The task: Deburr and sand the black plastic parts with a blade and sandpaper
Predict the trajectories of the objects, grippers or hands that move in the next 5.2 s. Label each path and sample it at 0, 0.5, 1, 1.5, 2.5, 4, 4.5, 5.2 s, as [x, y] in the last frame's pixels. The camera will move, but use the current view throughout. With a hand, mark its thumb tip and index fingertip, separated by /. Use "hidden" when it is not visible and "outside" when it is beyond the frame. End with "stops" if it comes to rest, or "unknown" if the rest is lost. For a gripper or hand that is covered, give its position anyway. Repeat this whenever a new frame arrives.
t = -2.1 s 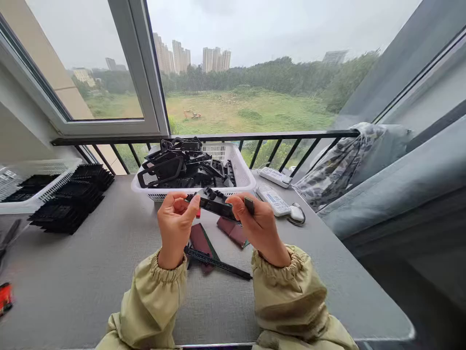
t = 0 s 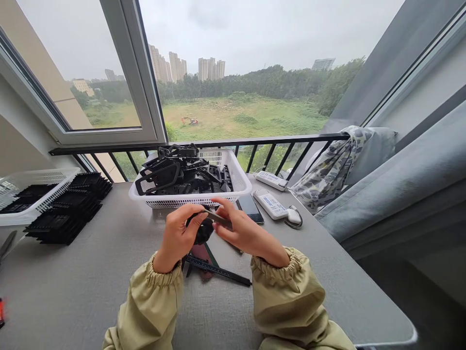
black plastic phone frame: [203, 229] [207, 217] [200, 197] [200, 195] [196, 194] [195, 185] [197, 186] [193, 185]
metal file with yellow-black handle: [221, 222] [224, 199] [245, 194] [227, 214] [226, 219] stops
left hand: [204, 212]/[206, 215] [174, 193]/[170, 194] [174, 194]/[163, 197] [172, 193]/[171, 196] [176, 195]/[169, 197] [185, 202]/[168, 201] [188, 203]/[172, 202] [185, 202]/[166, 201]
right hand: [216, 224]/[208, 201] [221, 203]/[216, 209] [242, 194]/[236, 183] [215, 214]/[209, 205] [214, 220]/[206, 211] [221, 215]/[210, 212] stops

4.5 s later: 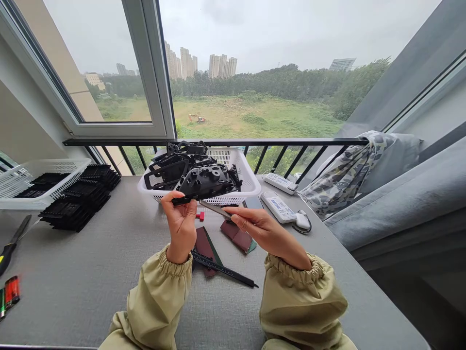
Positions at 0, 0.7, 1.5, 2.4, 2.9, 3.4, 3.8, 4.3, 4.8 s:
black plastic phone frame: [208, 183] [203, 182] [205, 185] [185, 198] [175, 197] [176, 198] [174, 198] [172, 199] [183, 195]
metal file with yellow-black handle: [232, 217] [231, 217] [236, 201] [225, 211] [234, 216] [236, 218] [235, 220] [235, 218] [231, 205]
left hand: [198, 200]/[181, 197] [195, 199]/[176, 196] [192, 198]/[160, 181] [209, 202]/[208, 199] [200, 198]/[202, 188] [201, 198]/[202, 191] [200, 197]/[201, 189] [197, 194]/[195, 190] [204, 203]/[203, 191]
right hand: [229, 216]/[217, 211] [228, 215]/[216, 211] [239, 199]/[228, 190] [224, 206]/[215, 197] [234, 215]/[221, 208] [233, 218]/[221, 211] [231, 219]/[218, 211] [233, 217]/[220, 210] [232, 205]/[221, 191]

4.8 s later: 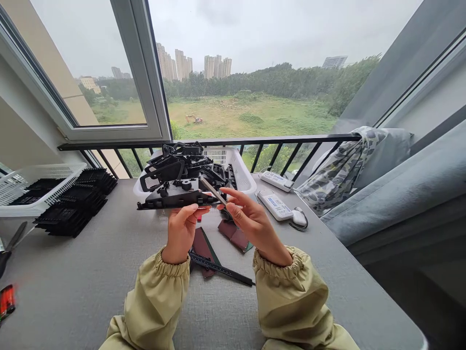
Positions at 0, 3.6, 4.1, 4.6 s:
black plastic phone frame: [178, 196] [181, 235] [176, 224] [171, 213]
metal file with yellow-black handle: [226, 204] [236, 213] [237, 214] [240, 214]
left hand: [199, 204]/[198, 191] [222, 219]/[220, 196] unknown
right hand: [226, 204]/[217, 190] [217, 211]/[215, 216] [217, 211]/[217, 218] [219, 210]/[219, 216]

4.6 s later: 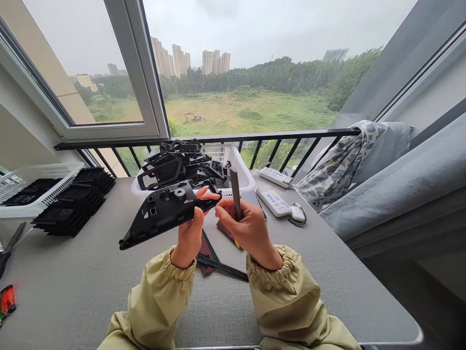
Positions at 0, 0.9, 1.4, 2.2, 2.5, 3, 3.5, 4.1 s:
black plastic phone frame: [167, 211] [164, 207] [158, 216] [166, 206] [180, 192] [191, 199] [198, 198] [169, 190]
metal file with yellow-black handle: [238, 211] [228, 208] [237, 218] [227, 202] [227, 199] [225, 211] [222, 203] [233, 212]
left hand: [196, 208]/[206, 189] [182, 197]/[198, 188] [183, 200]/[198, 187] [199, 199]/[201, 189] [189, 199]/[195, 198] [187, 194]/[193, 191] [196, 195]/[200, 192] [188, 192]/[187, 192]
right hand: [216, 207]/[216, 213] [222, 205]/[228, 221] [217, 213]/[225, 224] [223, 201]/[223, 215] [227, 198]/[214, 194] [223, 205]/[209, 209] [219, 201]/[210, 203] [218, 208]/[210, 206]

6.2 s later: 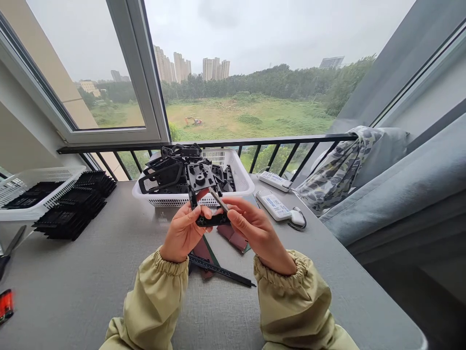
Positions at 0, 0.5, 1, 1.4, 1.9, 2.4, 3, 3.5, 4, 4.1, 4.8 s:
black plastic phone frame: [205, 190] [216, 202] [208, 195] [197, 187] [167, 181] [151, 186] [153, 186] [154, 185] [178, 187] [182, 187] [192, 191]
metal file with yellow-black handle: [228, 212] [239, 211] [232, 208] [240, 210] [221, 220] [216, 224] [214, 223] [214, 222] [222, 225] [222, 221] [229, 217]
left hand: [201, 206]/[203, 204] [199, 199]/[204, 190] [211, 204]/[203, 204] [194, 200]/[193, 196] [193, 205]/[192, 193] [192, 206]/[187, 194] [190, 205]/[185, 194] [189, 205]/[185, 192] [195, 201]/[188, 196] [194, 200]/[185, 198] [195, 200]/[183, 198]
right hand: [229, 208]/[216, 202] [233, 195]/[222, 204] [228, 197]/[219, 208] [241, 190]/[230, 202] [216, 206]/[214, 222] [210, 207]/[207, 224] [209, 207]/[207, 223] [209, 207]/[206, 223] [217, 204]/[211, 222] [218, 203]/[212, 219] [222, 198]/[218, 212]

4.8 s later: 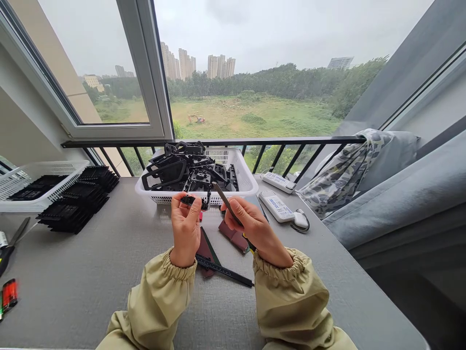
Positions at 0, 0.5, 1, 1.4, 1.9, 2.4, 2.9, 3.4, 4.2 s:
black plastic phone frame: [197, 189] [182, 187] [178, 186] [192, 185] [212, 196] [215, 193] [219, 195] [220, 196] [221, 191]
left hand: [200, 198]/[187, 196] [186, 201]/[187, 198] [192, 201]/[190, 198] [199, 198]/[187, 199] [197, 197]/[194, 196] [200, 199]/[192, 198] [196, 195]/[194, 198] [195, 194]/[195, 200] [206, 207]/[191, 195]
right hand: [228, 197]/[222, 210] [220, 209]/[220, 214] [221, 211]/[220, 213] [227, 204]/[225, 208] [220, 210]/[217, 215] [224, 208]/[223, 212] [222, 216]/[219, 216] [221, 217]/[220, 216] [228, 207]/[226, 212]

